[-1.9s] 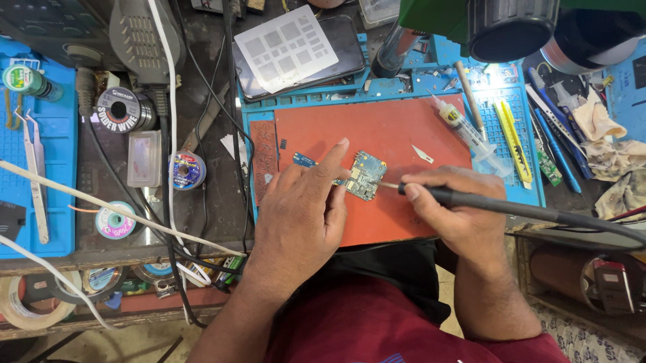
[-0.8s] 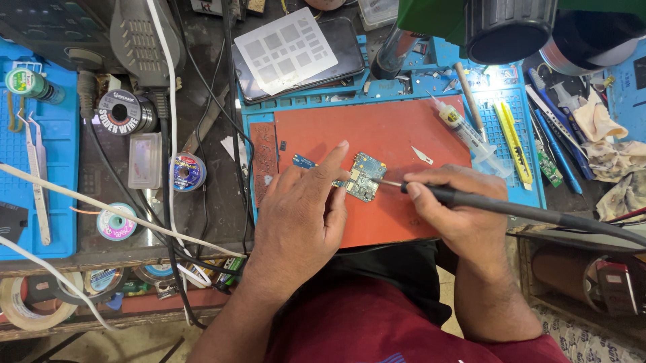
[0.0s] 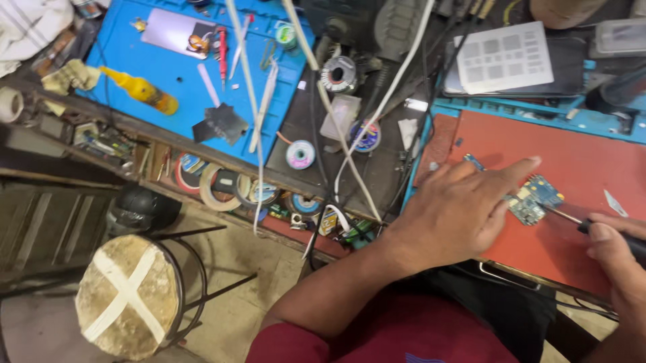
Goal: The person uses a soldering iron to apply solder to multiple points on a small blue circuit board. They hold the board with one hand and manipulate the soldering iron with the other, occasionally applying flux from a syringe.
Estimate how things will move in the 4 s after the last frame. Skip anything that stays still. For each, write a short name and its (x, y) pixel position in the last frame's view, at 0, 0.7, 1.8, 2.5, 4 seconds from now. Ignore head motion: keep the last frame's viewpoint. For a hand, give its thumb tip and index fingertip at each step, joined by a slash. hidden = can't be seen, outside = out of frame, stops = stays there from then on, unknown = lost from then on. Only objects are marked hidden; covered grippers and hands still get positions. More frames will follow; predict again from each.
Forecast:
small blue circuit board: (528, 199) (529, 197) (532, 196) (514, 200) (515, 198)
black soldering iron: (618, 238) (616, 243) (607, 226) (623, 303) (627, 288)
left hand: (504, 207)/(532, 157) (506, 205)/(531, 159) (510, 202)/(534, 159) (485, 211)/(515, 162) (487, 210)/(517, 162)
right hand: (592, 231)/(589, 226) (591, 229)/(588, 226) (596, 230)/(594, 220) (554, 250)/(561, 232) (562, 241)/(567, 227)

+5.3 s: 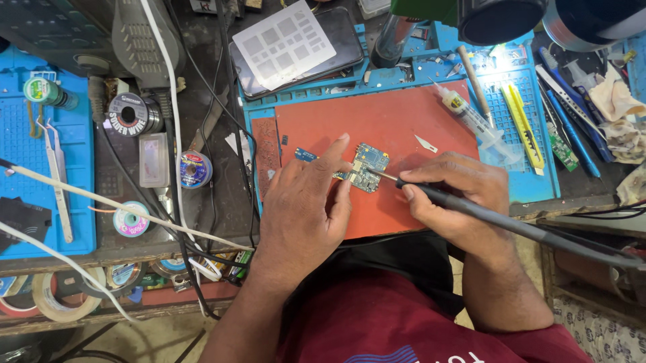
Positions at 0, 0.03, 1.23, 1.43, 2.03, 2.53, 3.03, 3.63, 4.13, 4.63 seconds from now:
black soldering iron: (477, 212) (480, 212) (473, 216) (476, 217) (475, 216) (475, 214) (476, 213) (478, 201) (478, 194) (482, 196)

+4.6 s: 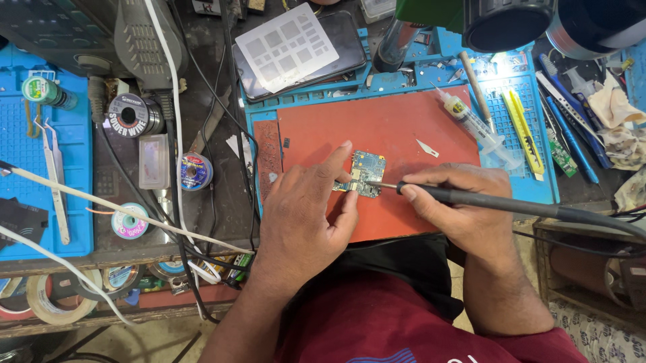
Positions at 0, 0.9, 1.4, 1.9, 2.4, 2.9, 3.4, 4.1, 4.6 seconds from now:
black soldering iron: (481, 201) (487, 202) (494, 207) (480, 230) (470, 238) (469, 233) (475, 228) stops
left hand: (352, 197)/(346, 143) (353, 196)/(347, 144) (369, 207)/(346, 140) (369, 199)/(364, 131) (354, 209)/(351, 129) (353, 207)/(349, 129) (362, 196)/(338, 125) stops
right hand: (408, 186)/(414, 173) (411, 190)/(416, 179) (429, 182)/(426, 173) (420, 205)/(418, 189) (405, 212)/(405, 195) (409, 211)/(408, 195) (408, 201)/(415, 183) stops

